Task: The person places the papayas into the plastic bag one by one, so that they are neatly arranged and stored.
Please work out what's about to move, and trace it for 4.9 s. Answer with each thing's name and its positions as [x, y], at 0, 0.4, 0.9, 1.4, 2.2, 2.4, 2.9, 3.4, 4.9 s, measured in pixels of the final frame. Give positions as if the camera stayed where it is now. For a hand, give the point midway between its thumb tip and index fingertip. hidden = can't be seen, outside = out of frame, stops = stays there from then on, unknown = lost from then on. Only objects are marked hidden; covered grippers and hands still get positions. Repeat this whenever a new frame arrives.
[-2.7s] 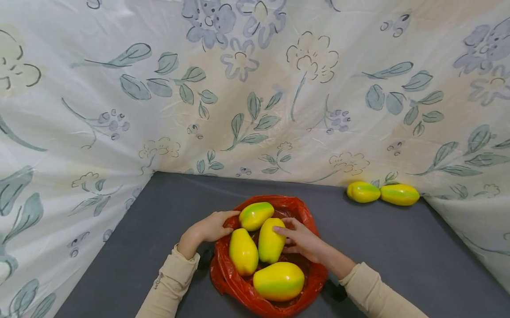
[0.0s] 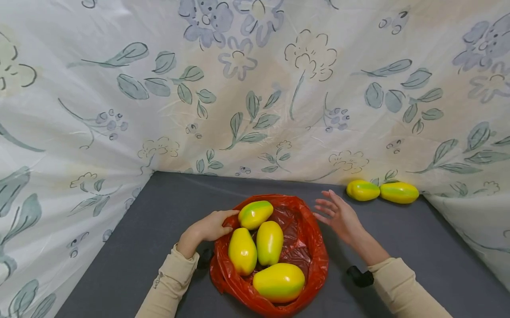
right hand: [328, 193] [349, 190] [367, 196] [375, 198] [379, 194] [380, 192] [377, 190] [376, 189] [370, 188]

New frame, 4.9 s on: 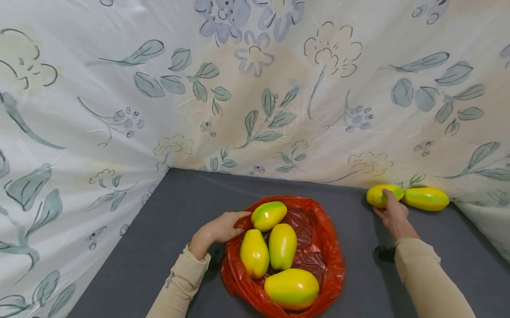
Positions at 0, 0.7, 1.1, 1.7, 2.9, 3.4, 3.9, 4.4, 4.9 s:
yellow-green papaya: [385, 196] [387, 198] [383, 195] [378, 193] [361, 190] [346, 193] [339, 194] [328, 200] [319, 205]
right hand: [395, 195] [397, 197] [392, 193] [386, 190] [372, 188] [356, 191] [350, 193] [337, 197] [328, 202]

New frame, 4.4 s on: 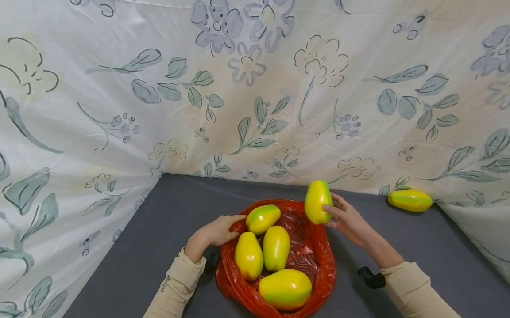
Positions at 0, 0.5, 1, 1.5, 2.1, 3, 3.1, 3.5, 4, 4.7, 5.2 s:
yellow-green papaya: [319, 202] [311, 208] [305, 214] [301, 218] [298, 222] [296, 227] stops
right hand: [327, 199] [319, 204] [313, 210] [308, 213] [304, 217] [312, 212] [315, 210] [330, 204] [344, 207] [350, 208] [359, 207]

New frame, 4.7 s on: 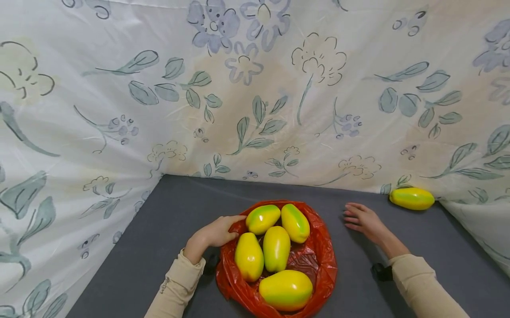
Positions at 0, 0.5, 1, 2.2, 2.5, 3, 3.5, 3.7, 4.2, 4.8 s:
right hand: [350, 205] [360, 204] [383, 204] [422, 209] [432, 212] [439, 211] [442, 211] [443, 209] [437, 202] [433, 199]

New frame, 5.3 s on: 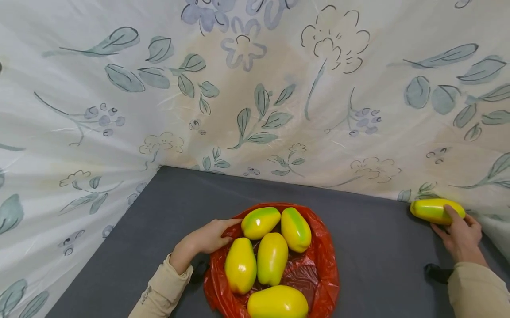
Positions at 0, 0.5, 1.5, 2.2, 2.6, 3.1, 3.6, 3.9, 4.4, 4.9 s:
yellow-green papaya: [437, 211] [440, 217] [430, 214] [419, 213] [414, 214] [404, 214] [390, 216] [388, 216] [375, 221] [354, 230]
right hand: [459, 208] [461, 212] [453, 207] [441, 206] [436, 205] [421, 204] [410, 203] [407, 204] [392, 209] [371, 217]

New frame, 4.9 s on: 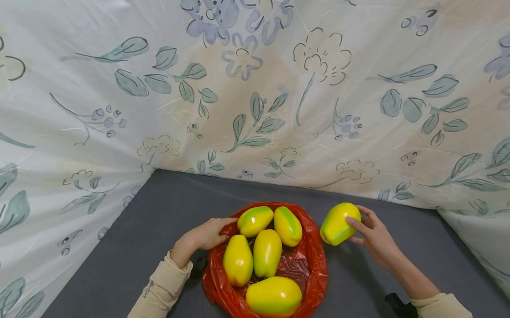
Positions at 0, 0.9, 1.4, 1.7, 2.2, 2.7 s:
yellow-green papaya: [340, 223] [317, 238] [310, 245] [306, 249] [300, 258] [298, 262]
right hand: [355, 212] [330, 224] [322, 231] [320, 237] stops

